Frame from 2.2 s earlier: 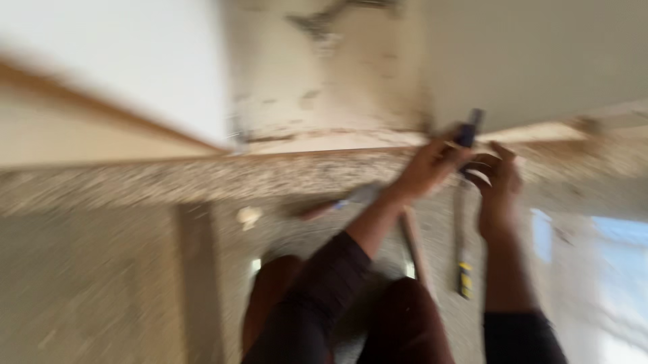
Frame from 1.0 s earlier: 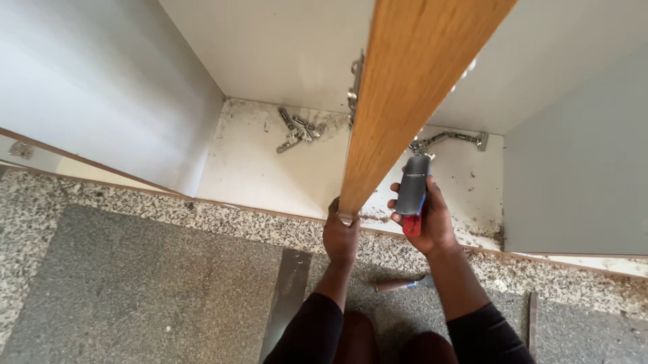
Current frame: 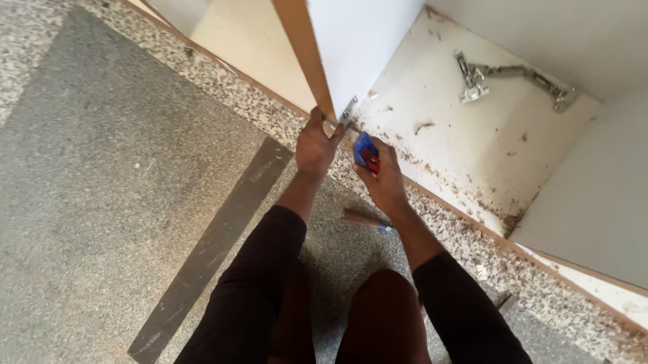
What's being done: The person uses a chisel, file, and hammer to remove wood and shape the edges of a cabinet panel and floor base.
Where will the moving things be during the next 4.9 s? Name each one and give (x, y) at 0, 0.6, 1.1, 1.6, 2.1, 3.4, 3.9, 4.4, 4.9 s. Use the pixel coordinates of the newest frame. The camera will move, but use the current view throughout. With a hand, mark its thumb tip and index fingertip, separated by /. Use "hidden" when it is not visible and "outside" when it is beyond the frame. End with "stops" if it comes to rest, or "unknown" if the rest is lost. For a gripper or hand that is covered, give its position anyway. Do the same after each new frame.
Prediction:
gray and blue edge trimmer with red lever: (366, 155) (377, 178) (412, 122) (395, 114) (425, 135) stops
wood-handled chisel with blue collar: (373, 223) (373, 223) (373, 223) (338, 212) (182, 137) (251, 103) (240, 85) (261, 86) (250, 104)
left hand: (341, 129)/(324, 116) (343, 126)/(321, 120) (364, 202)/(360, 178) (320, 212)/(321, 201) (213, 151)/(211, 129) (330, 114)/(339, 99) (323, 116)/(330, 101) (332, 110)/(333, 98) (321, 112)/(330, 102)
right hand: (353, 166)/(371, 136) (365, 188)/(385, 163) (402, 134)/(417, 115) (389, 125)/(406, 104) (308, 122)/(339, 89) (335, 97)/(322, 93) (337, 92)/(323, 90) (340, 93)/(324, 88) (338, 99)/(316, 92)

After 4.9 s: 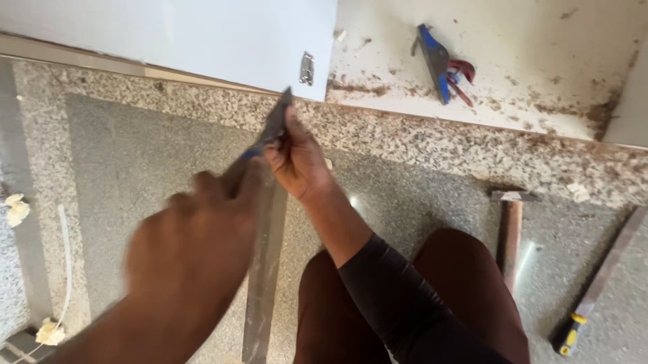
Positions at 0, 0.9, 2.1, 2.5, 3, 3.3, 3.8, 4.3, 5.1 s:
wood-handled chisel with blue collar: (258, 148) (272, 143) (290, 140) (285, 152) (289, 153) (287, 143) (295, 127) (300, 142) (281, 128)
left hand: (228, 200)/(243, 168) (261, 181)/(250, 163) (279, 170)/(270, 150) (267, 197)/(260, 177) (282, 201)/(267, 183) (276, 181)/(263, 163) (273, 182)/(262, 165) (285, 173)/(271, 163) (287, 170)/(269, 161)
right hand: (295, 114)/(272, 122) (305, 108)/(282, 118) (313, 118)/(297, 122) (312, 119)/(296, 130) (321, 118)/(297, 122) (317, 108)/(294, 116) (315, 109)/(299, 120) (320, 117)/(304, 124) (313, 107)/(294, 112)

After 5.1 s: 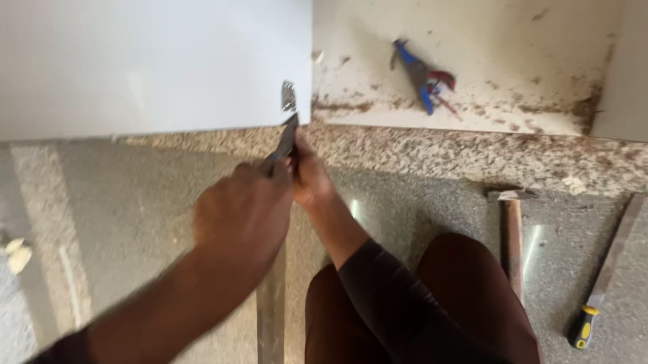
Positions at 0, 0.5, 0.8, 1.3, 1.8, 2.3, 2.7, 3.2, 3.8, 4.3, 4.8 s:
gray and blue edge trimmer with red lever: (419, 77) (419, 77) (419, 77) (419, 77) (419, 77) (368, 114) (360, 111) (334, 84) (351, 115) (118, 228) outside
wood-handled chisel with blue collar: (278, 153) (265, 234) (281, 240) (331, 230) (368, 193) (363, 203) (358, 211) stops
left hand: (287, 191)/(269, 183) (247, 273)/(241, 250) (275, 277)/(263, 255) (333, 247)/(324, 228) (367, 222)/(351, 206) (380, 144)/(376, 150) (347, 133)/(342, 139) (322, 123)/(318, 130) (329, 117)/(317, 137) (223, 140)/(232, 160) (190, 159)/(201, 167)
right hand: (309, 130)/(292, 136) (320, 158)/(337, 118) (316, 161)/(342, 115) (325, 150)/(339, 118) (424, 96)/(451, 54) (380, 145)/(374, 118) (357, 145)/(353, 116) (337, 139)/(334, 104) (333, 136)/(332, 98) (244, 161)/(226, 108) (219, 154)/(203, 124)

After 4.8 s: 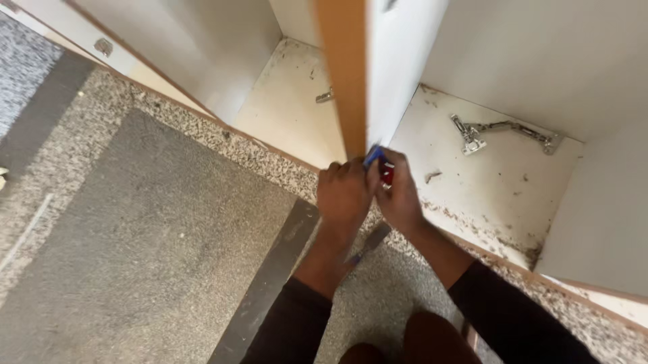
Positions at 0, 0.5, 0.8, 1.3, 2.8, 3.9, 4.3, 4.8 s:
gray and blue edge trimmer with red lever: (379, 164) (372, 162) (358, 190) (374, 186) (375, 180) (343, 158) stops
left hand: (373, 162)/(358, 172) (373, 170)/(360, 183) (357, 191)/(350, 204) (367, 194)/(355, 205) (366, 179)/(353, 193) (335, 169)/(320, 180) (332, 154)/(319, 171) (335, 143)/(323, 157)
right hand: (369, 171)/(379, 151) (369, 179)/(374, 160) (354, 200)/(359, 181) (365, 201)/(381, 179) (367, 191)/(383, 164) (338, 182)/(352, 147) (326, 166)/(336, 138) (323, 159)/(334, 138)

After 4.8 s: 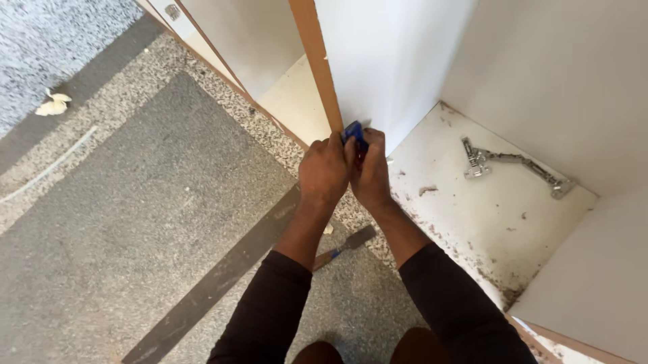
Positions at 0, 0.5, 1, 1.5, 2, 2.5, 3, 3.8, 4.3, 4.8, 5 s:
gray and blue edge trimmer with red lever: (355, 139) (382, 152) (333, 120) (316, 64) (310, 48) (302, 26) (306, 42) outside outside outside outside
left hand: (357, 127)/(341, 137) (380, 142)/(361, 154) (333, 115)/(317, 122) (316, 61)/(299, 72) (304, 48)/(289, 65) (310, 25)/(292, 44) (316, 40)/(302, 54) outside outside outside outside
right hand: (340, 135)/(358, 121) (364, 145)/(384, 130) (311, 120)/(335, 102) (302, 73)/(323, 59) (294, 78)/(324, 27) (292, 60)/(304, 6) (299, 60)/(309, 18) outside outside outside outside

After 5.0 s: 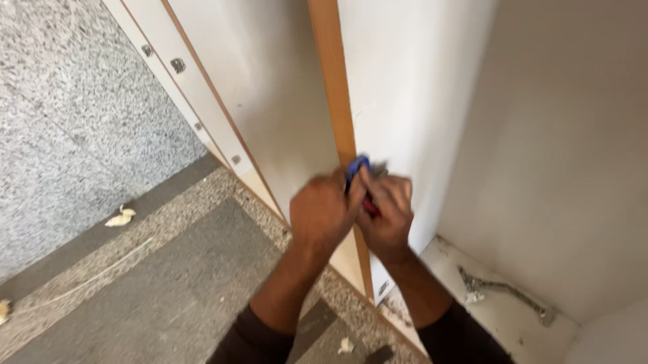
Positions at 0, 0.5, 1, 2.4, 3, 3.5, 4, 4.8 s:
gray and blue edge trimmer with red lever: (360, 177) (360, 173) (351, 102) outside outside outside stops
wood-handled chisel with blue collar: (376, 357) (376, 357) (376, 357) (376, 357) outside outside outside outside
left hand: (371, 163)/(349, 172) (368, 163)/(347, 177) (352, 101)/(335, 116) (363, 264)/(308, 223) outside outside outside outside
right hand: (344, 192)/(360, 158) (346, 183)/(363, 155) (339, 145)/(352, 101) outside/(493, 356) outside outside outside outside

